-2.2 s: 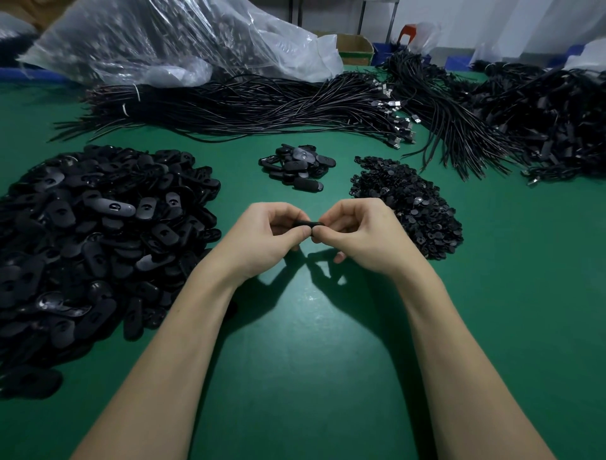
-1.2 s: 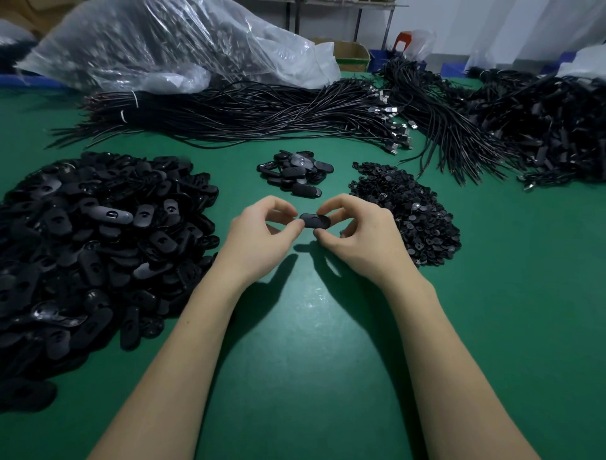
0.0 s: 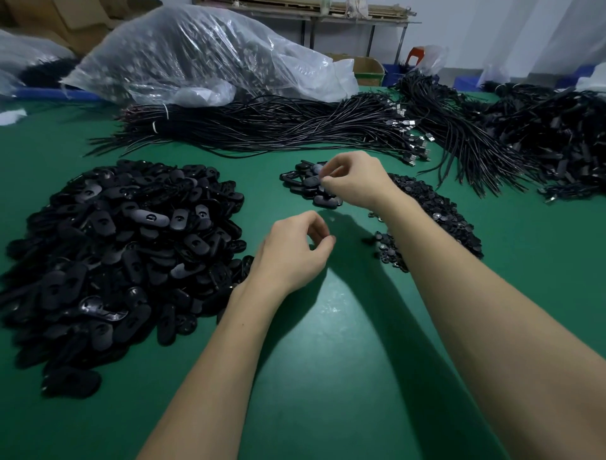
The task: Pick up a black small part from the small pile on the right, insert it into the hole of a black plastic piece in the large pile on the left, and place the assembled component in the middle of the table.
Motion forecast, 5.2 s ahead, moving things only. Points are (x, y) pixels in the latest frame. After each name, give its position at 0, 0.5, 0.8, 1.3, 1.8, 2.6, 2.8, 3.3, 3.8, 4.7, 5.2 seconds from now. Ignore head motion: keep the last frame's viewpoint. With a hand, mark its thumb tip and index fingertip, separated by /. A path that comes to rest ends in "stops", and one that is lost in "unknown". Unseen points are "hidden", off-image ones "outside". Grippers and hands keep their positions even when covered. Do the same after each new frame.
black oval plastic shell: hidden hidden (240, 219) (337, 210) (349, 236) (339, 230) stops
small black button insert: hidden hidden hidden hidden hidden (365, 239) (362, 233) (371, 223) (342, 227) hidden hidden
right hand: (326, 179)/(319, 177) (227, 228)/(233, 224) (245, 213)/(236, 214) (347, 211)/(342, 208) (361, 224)/(359, 217) (367, 233)/(368, 231) (367, 230)/(365, 230) (377, 221)/(373, 218) (350, 223)/(344, 221) (344, 221)/(350, 222) (347, 227)/(344, 225)

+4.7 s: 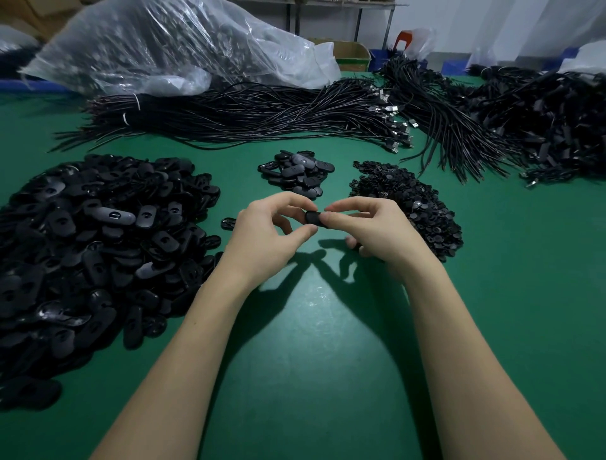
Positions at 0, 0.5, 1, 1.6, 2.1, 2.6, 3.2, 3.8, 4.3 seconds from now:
black oval plastic shell: (315, 218) (313, 219) (307, 215) (302, 215) (301, 219) (297, 219) (298, 217) (303, 219) (316, 207)
left hand: (315, 226)/(316, 210) (309, 217)/(309, 210) (310, 221)/(308, 214) (303, 221)/(303, 214) (303, 224)/(302, 217) (297, 222)/(298, 217) (298, 223)/(299, 216) (302, 224)/(303, 218) (303, 212)/(291, 203)
right hand: (320, 213)/(326, 213) (322, 218)/(320, 216) (316, 218)/(317, 214) (310, 217)/(312, 215) (308, 225)/(311, 221) (307, 222)/(308, 220) (307, 223)/(310, 220) (313, 226)/(315, 224) (329, 206)/(325, 202)

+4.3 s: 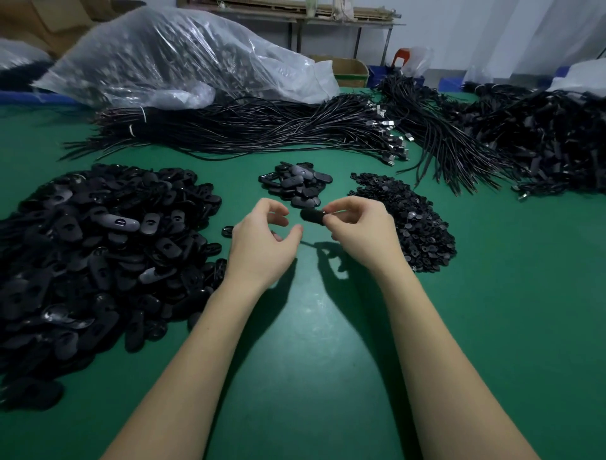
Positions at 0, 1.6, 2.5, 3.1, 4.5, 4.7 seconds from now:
black oval plastic shell: (228, 231) (251, 190) (312, 225) (307, 218) (315, 215) (315, 216)
small black button insert: hidden hidden (356, 242) (337, 218) (321, 212) (320, 213)
left hand: (301, 221)/(290, 212) (316, 243)/(307, 244) (303, 219)/(306, 216) (297, 231)/(299, 220) (310, 218)/(309, 211) (309, 219)/(309, 210)
right hand: (327, 215)/(322, 211) (256, 196)/(250, 188) (358, 239)/(352, 234) (340, 221)/(335, 217) (326, 212)/(325, 211) (324, 212)/(324, 212)

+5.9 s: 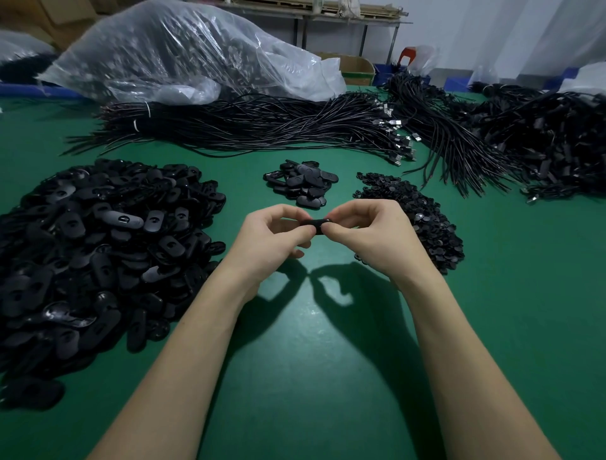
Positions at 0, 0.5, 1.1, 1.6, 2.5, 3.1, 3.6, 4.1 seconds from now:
black oval plastic shell: (317, 225) (317, 227) (316, 233) (321, 234) (308, 180) hidden hidden hidden
left hand: (312, 231)/(312, 225) (312, 233)/(312, 225) (314, 238)/(315, 232) (318, 239)/(320, 234) (315, 230)/(311, 225) (323, 241)/(322, 241) (314, 246)/(315, 251) (320, 243)/(317, 241)
right hand: (325, 224)/(326, 224) (323, 227)/(328, 228) (319, 237)/(329, 239) (322, 240)/(334, 240) (314, 178)/(308, 171) (322, 192)/(317, 193) (231, 236)/(224, 230) (244, 218)/(240, 215)

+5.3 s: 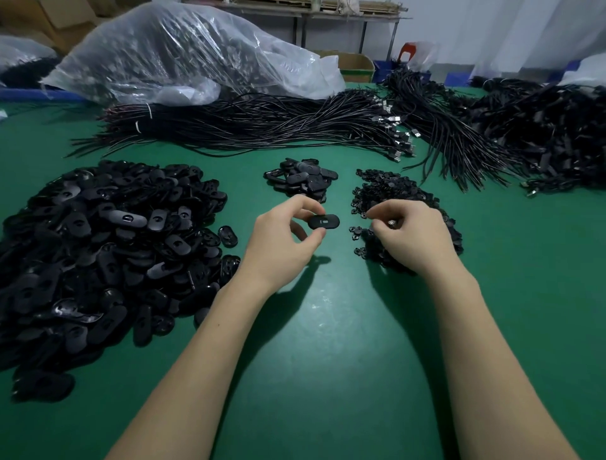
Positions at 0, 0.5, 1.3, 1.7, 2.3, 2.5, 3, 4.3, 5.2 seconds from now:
black oval plastic shell: (324, 222) (322, 224) (319, 223) (320, 223) (320, 226) (320, 225) (322, 225) (314, 222) (311, 222)
small black button insert: hidden hidden (362, 212) (332, 213) (324, 221) hidden hidden hidden hidden
left hand: (322, 228)/(324, 213) (322, 231)/(323, 217) (318, 229)/(319, 215) (323, 230)/(320, 217) (324, 232)/(322, 217) (324, 232)/(322, 219) (327, 230)/(327, 219) (313, 226)/(315, 221) (312, 225)/(315, 223)
right hand: (376, 217)/(365, 213) (359, 226)/(354, 225) (367, 217)/(360, 211) (335, 212)/(334, 211) (325, 220)/(325, 217) (321, 219)/(331, 210) (324, 222)/(328, 220) (320, 222)/(322, 220) (318, 225)/(322, 225)

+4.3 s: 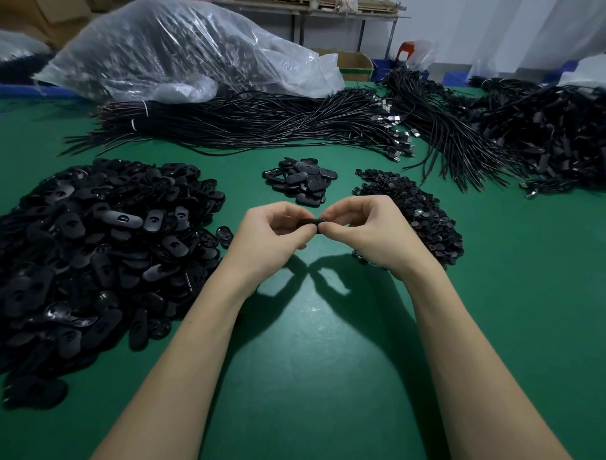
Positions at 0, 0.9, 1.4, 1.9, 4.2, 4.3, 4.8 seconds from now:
black oval plastic shell: (224, 237) (224, 237) (224, 237) (224, 237) (250, 185) (281, 185) (321, 213)
left hand: (313, 227)/(315, 222) (312, 227)/(315, 224) (309, 232)/(315, 229) (313, 227)/(315, 224) (317, 233)/(317, 232) (318, 233)/(317, 227) (317, 223)/(312, 206)
right hand: (320, 223)/(322, 222) (318, 227)/(322, 226) (317, 233)/(322, 233) (321, 232)/(323, 229) (253, 180)/(250, 174) (281, 173)/(282, 167) (337, 221)/(329, 214)

